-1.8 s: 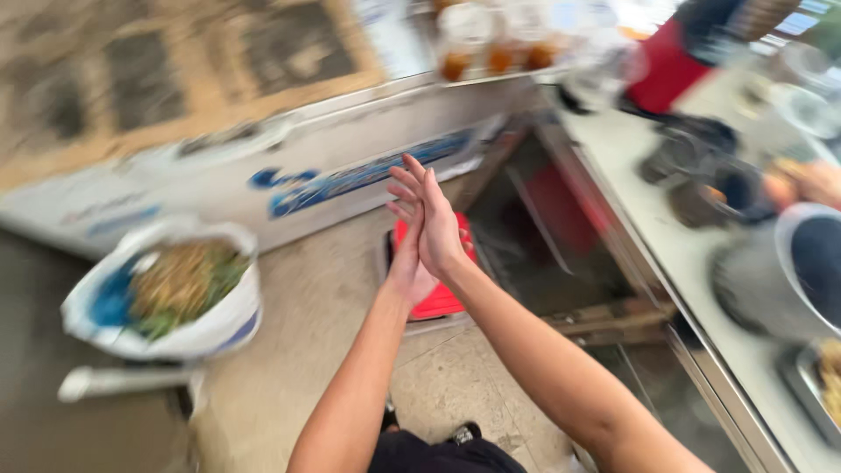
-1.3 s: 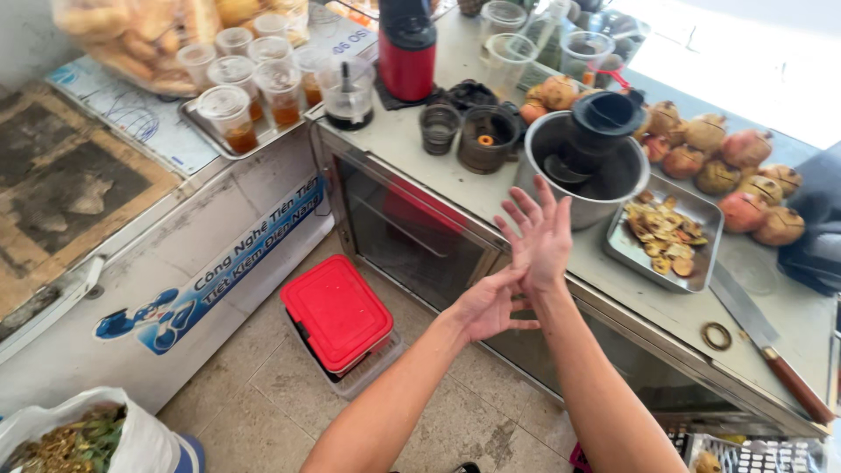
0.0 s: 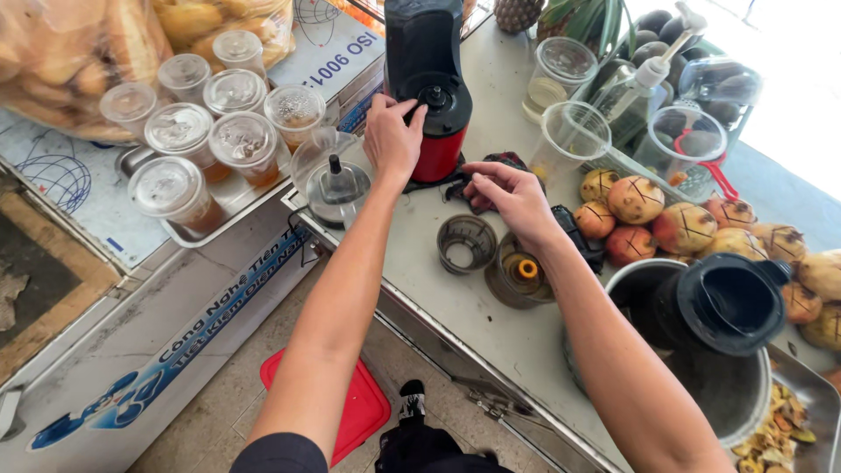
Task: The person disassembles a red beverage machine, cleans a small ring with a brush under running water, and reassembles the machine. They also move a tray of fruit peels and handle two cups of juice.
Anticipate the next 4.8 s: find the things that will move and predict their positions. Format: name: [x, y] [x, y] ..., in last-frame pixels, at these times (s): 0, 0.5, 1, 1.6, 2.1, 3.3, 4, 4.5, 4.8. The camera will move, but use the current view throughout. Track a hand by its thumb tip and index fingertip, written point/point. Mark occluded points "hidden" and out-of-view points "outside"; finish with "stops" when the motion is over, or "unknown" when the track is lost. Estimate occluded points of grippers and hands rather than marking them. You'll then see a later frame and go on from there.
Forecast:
left hand: [422, 106]/[413, 103] [413, 140]/[416, 146] [435, 203]/[428, 200] [544, 180]/[545, 172] outside outside unknown
right hand: [478, 177]/[464, 169] [451, 156]/[440, 152] [474, 171]/[474, 171] [567, 158]/[564, 158] outside outside unknown

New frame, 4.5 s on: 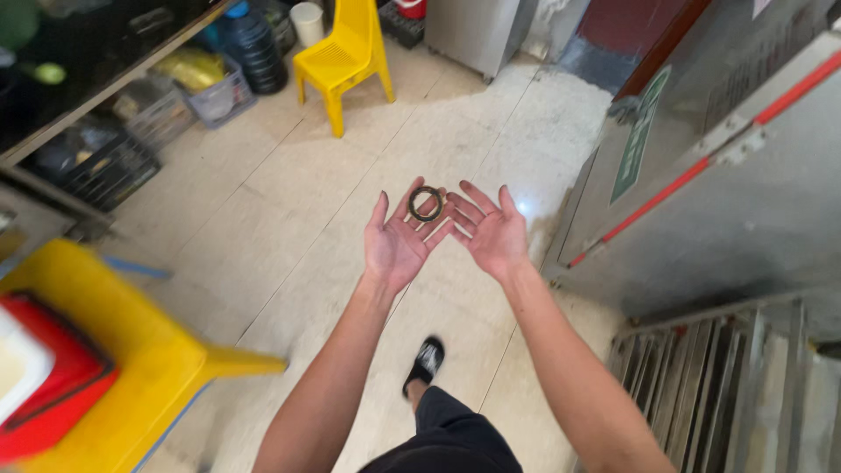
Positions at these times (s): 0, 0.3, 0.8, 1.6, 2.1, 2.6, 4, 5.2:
small orange ring: [424, 204] [457, 69] outside outside outside outside outside outside
left hand: [382, 193]/[421, 179] [437, 41]/[462, 34] outside outside outside outside outside outside
right hand: [504, 189]/[461, 186] [535, 51]/[500, 53] outside outside outside outside outside outside

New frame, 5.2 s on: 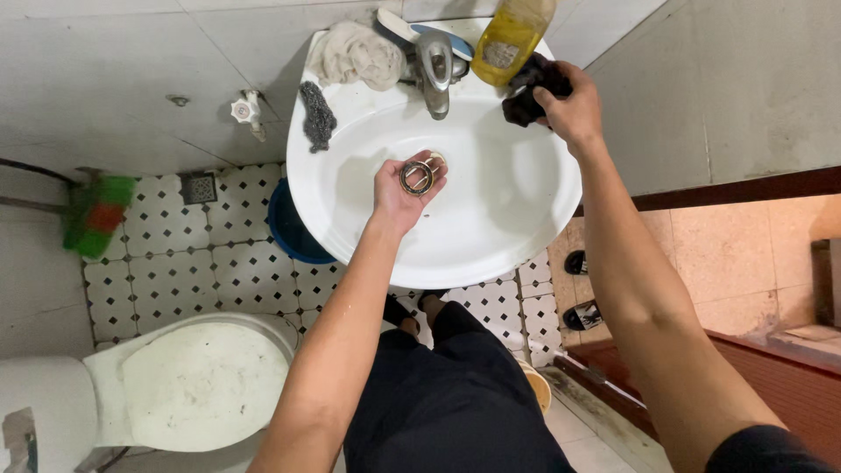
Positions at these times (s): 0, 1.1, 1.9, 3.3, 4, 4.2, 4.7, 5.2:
small orange ring: [417, 176] [413, 170] [430, 165] [408, 171] [405, 162] stops
white and blue scrub brush: [418, 34] [377, 20] [469, 155] [434, 178] [416, 176] [434, 158] [449, 174] [439, 183]
left hand: [402, 166]/[426, 155] [397, 147]/[421, 148] [420, 153]/[440, 150] [396, 146]/[422, 150] [400, 149]/[419, 147] [408, 165]/[422, 162] [394, 138]/[419, 138] [397, 134]/[416, 130]
right hand: [544, 89]/[559, 64] [383, 33]/[393, 13] [465, 164]/[483, 136] [434, 189]/[437, 170] [419, 183]/[425, 165] [429, 159]/[438, 141] [449, 184]/[456, 164] [438, 189]/[445, 169]

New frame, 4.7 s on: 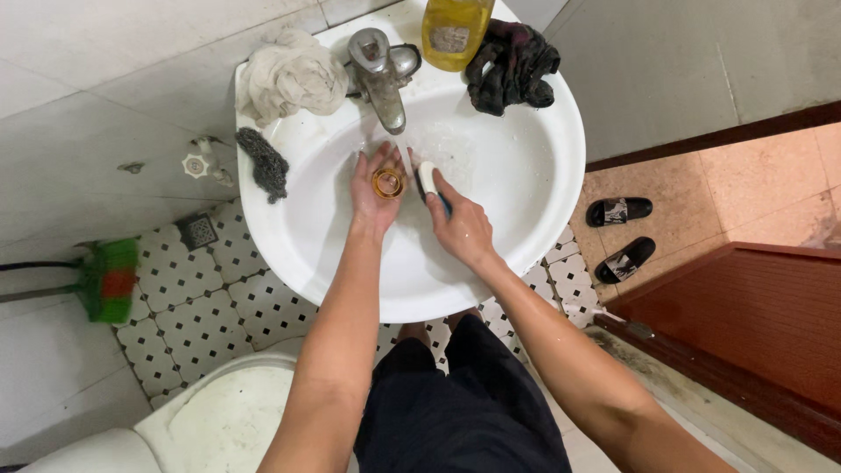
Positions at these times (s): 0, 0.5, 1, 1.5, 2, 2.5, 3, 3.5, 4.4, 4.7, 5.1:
small orange ring: [386, 183] [384, 177] [394, 190] [398, 188] [385, 194] [403, 204] [380, 187] [379, 174] [401, 166] [414, 155] [360, 178]
white and blue scrub brush: [430, 184] [421, 196] [412, 173] [416, 171] [405, 176] [401, 182] [424, 173] [410, 180] [447, 172] [448, 202] [403, 183]
left hand: [363, 154]/[390, 145] [364, 148]/[385, 136] [381, 163]/[409, 158] [381, 162]/[408, 163] [392, 192]/[396, 190] [398, 202]/[403, 196] [383, 182]/[388, 176] [375, 172]/[386, 170] [406, 167]/[409, 162] [409, 152]/[417, 152] [362, 174]/[375, 172]
right hand: [431, 198]/[435, 172] [421, 205]/[424, 179] [399, 169]/[407, 170] [424, 182]/[425, 160] [412, 193]/[405, 169] [417, 196]/[402, 174] [424, 185]/[418, 161] [409, 191]/[410, 165] [433, 167]/[450, 150] [446, 186]/[438, 183] [383, 164]/[391, 153]

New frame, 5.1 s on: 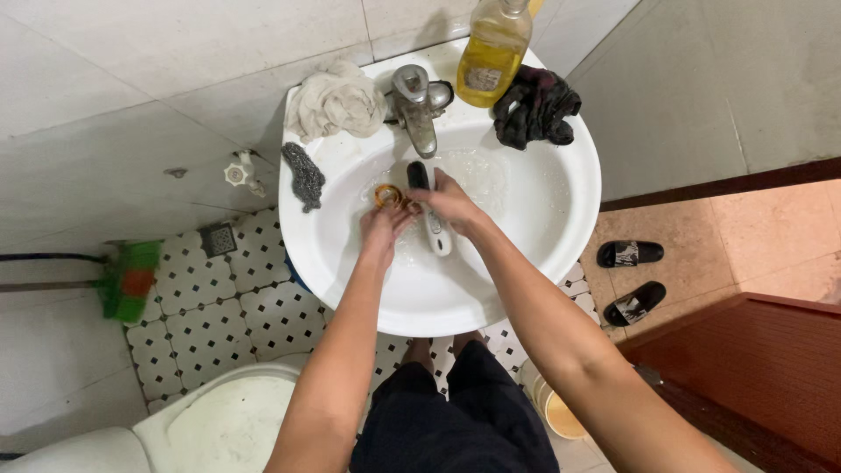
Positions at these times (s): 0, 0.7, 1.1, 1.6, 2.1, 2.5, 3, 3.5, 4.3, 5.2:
small orange ring: [388, 197] [396, 199] [401, 200] [431, 190] [421, 194] [405, 192] [405, 185] [448, 190] hidden [375, 197]
white and blue scrub brush: [427, 205] [365, 62] [365, 76] [373, 73] stops
left hand: [391, 194]/[402, 192] [418, 178]/[414, 179] [392, 195]/[397, 189] [416, 189]/[423, 181] [413, 190]/[416, 190] [401, 188]/[402, 184] [400, 183]/[401, 175] [450, 187]/[447, 185] [451, 155]/[438, 162] [380, 199]/[376, 189]
right hand: [412, 185]/[420, 176] [351, 90]/[336, 46] [371, 90]/[347, 55] [469, 183]/[463, 185] [440, 197]/[438, 191] [420, 190]/[416, 191] [426, 198]/[418, 190] [459, 199]/[451, 205] [466, 125]/[460, 114] [445, 208]/[445, 205]

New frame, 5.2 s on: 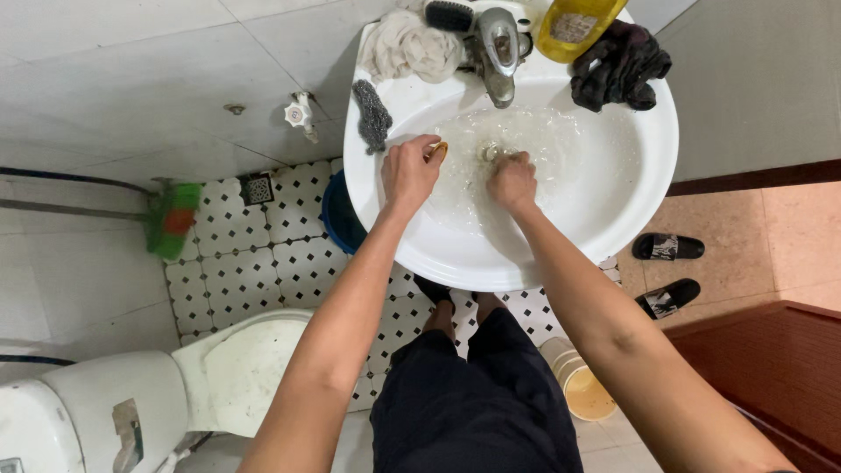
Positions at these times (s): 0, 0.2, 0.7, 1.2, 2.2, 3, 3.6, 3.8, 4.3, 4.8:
small orange ring: [438, 147] [433, 151] [472, 127] [480, 148] [674, 174] outside outside outside outside outside
left hand: [443, 149]/[439, 139] [441, 151]/[435, 145] [469, 130]/[464, 128] [479, 152]/[478, 144] [651, 171]/[659, 160] outside outside outside outside outside
right hand: [497, 173]/[496, 170] [493, 168]/[492, 162] [554, 135]/[540, 134] [540, 188]/[526, 177] [714, 185]/[683, 173] outside outside outside outside outside

